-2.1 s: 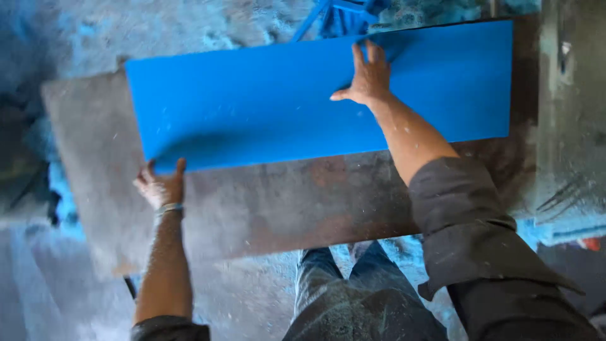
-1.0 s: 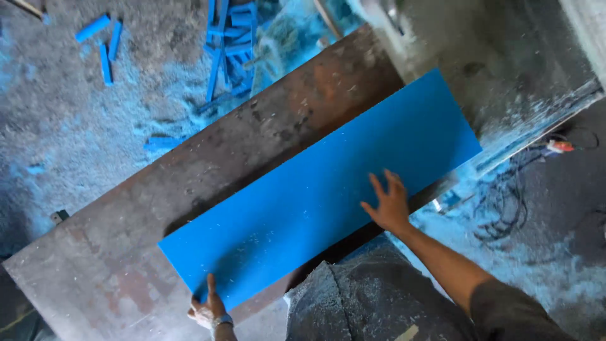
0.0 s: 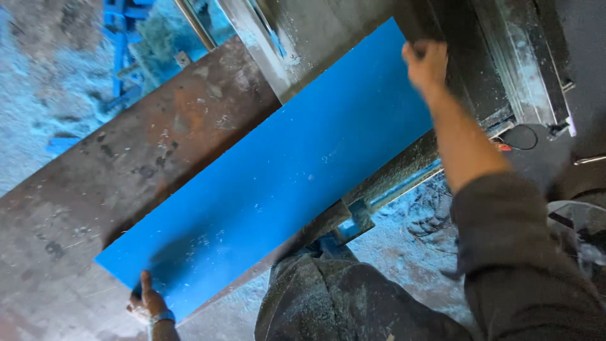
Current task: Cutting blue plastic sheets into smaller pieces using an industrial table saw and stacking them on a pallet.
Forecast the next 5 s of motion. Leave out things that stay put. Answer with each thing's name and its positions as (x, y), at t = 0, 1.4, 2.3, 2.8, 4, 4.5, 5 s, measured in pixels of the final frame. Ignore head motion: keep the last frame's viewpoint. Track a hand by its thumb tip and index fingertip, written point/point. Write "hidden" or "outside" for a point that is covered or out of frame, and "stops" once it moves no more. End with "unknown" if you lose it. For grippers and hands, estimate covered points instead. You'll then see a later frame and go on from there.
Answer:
blue plastic sheet: (279, 172) (313, 137) (330, 127) (330, 125) (324, 142) (325, 139) (332, 131)
left hand: (146, 269)/(142, 287) (161, 239)/(151, 259) (186, 214)/(173, 230) (185, 222)/(176, 228) (289, 227)/(254, 193) stops
right hand: (401, 48)/(413, 47) (426, 109)/(442, 112) (455, 98)/(469, 104) (461, 93)/(473, 99) (408, 146)/(409, 103) (410, 149)/(410, 106) (411, 144)/(409, 102)

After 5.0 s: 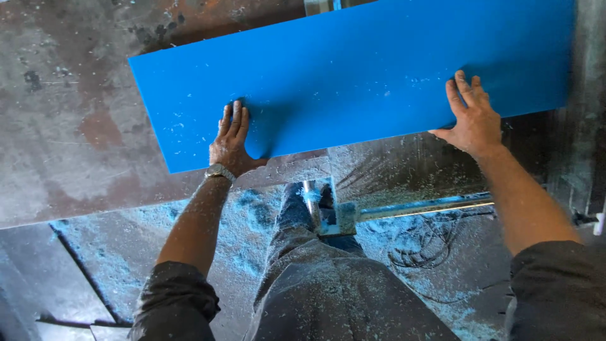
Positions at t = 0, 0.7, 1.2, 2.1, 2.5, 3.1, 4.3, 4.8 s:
blue plastic sheet: (352, 78) (353, 77) (351, 76) (349, 78) (350, 80) (344, 81) (305, 92) (252, 94)
left hand: (266, 166)/(243, 108) (266, 164)/(242, 106) (265, 164)/(242, 105) (265, 163)/(242, 103) (265, 163)/(242, 103) (266, 162)/(242, 102) (262, 155)/(238, 93) (263, 144)/(241, 83)
right hand: (431, 133)/(451, 81) (430, 132)/(450, 81) (429, 131)/(451, 81) (431, 128)/(451, 76) (432, 128)/(452, 75) (433, 127)/(452, 75) (431, 119)/(452, 67) (438, 97)/(460, 49)

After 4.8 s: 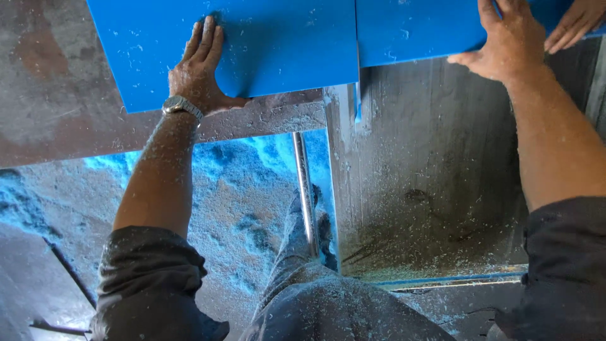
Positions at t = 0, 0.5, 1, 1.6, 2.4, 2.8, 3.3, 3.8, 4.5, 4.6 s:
blue plastic sheet: (232, 43) (188, 16) (187, 49) (223, 162) (394, 233) (418, 236) (457, 194) (458, 183) (465, 163) (465, 163)
cut blue plastic panel: (459, 24) hidden hidden hidden (72, 119) stops
left hand: (245, 108)/(218, 27) (206, 69)/(176, 9) (164, 4)/outside (171, 188)/(157, 189) (398, 282)/(382, 261) (331, 274)/(342, 263) (371, 242)/(375, 236) (373, 226)/(381, 223) (388, 231)/(373, 231) (378, 227)/(352, 222)
right hand: (453, 60)/outside (482, 84)/(503, 67) (357, 257)/(363, 240) (269, 216)/(272, 220) (471, 292)/(468, 271) (513, 258)/(505, 248) (556, 227)/(563, 233) (543, 229)/(519, 218) (524, 235)/(517, 239) (512, 243)/(515, 239)

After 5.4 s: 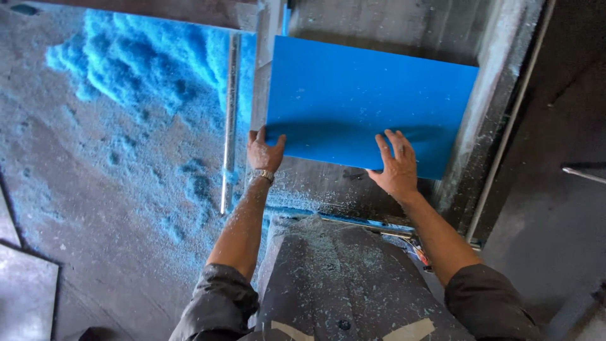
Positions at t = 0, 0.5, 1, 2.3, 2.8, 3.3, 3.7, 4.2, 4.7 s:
blue plastic sheet: (369, 106) (363, 109) (360, 103) (369, 83) (370, 78) (373, 68) (374, 56) (379, 44) (386, 34)
left hand: (284, 137)/(264, 126) (330, 169)/(344, 121) (339, 161)/(353, 109) (345, 147)/(355, 95) (343, 144)/(356, 86) (346, 130)/(358, 75) (349, 125)/(362, 63) (354, 106)/(366, 46) (359, 94)/(370, 35)
right hand: (369, 167)/(378, 137) (350, 167)/(369, 128) (347, 163)/(370, 120) (347, 148)/(370, 105) (348, 141)/(372, 97) (350, 131)/(374, 86) (354, 122)/(378, 76) (356, 109)/(382, 58) (359, 104)/(386, 46)

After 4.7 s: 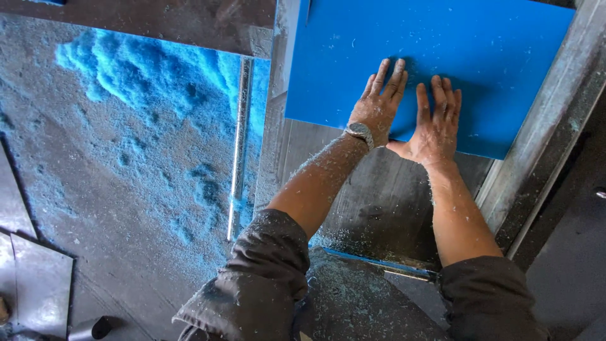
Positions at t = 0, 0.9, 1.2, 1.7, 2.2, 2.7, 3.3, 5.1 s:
blue plastic sheet: (421, 68) (431, 39) (425, 21) (430, 7) outside outside outside outside
left hand: (385, 131)/(403, 70) (388, 109)/(412, 38) (393, 97)/(413, 26) (392, 87)/(418, 4) (396, 69)/outside (417, 18)/outside (314, 277)/(311, 256) unknown
right hand: (384, 141)/(421, 85) (390, 116)/(429, 54) (391, 109)/(433, 43) (395, 92)/(439, 22) (401, 76)/(444, 1) (406, 32)/outside outside (191, 211)/(203, 204)

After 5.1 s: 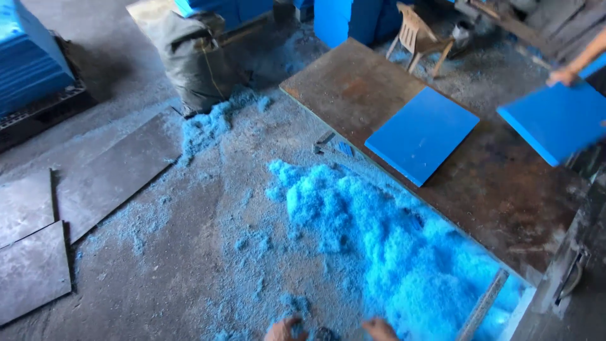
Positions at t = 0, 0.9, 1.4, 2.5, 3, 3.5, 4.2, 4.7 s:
blue plastic sheet: (559, 118) (559, 118) (425, 132) (392, 161) (377, 175) (315, 216) outside hidden
cut blue plastic panel: (422, 135) (422, 135) (423, 136) (390, 176) (376, 182) (317, 225) outside outside
right hand: (359, 325)/(365, 326) (385, 219)/(388, 222) (452, 105)/(466, 101) (434, 135)/(441, 147) (428, 136)/(424, 152) (359, 148)/(351, 155) outside outside

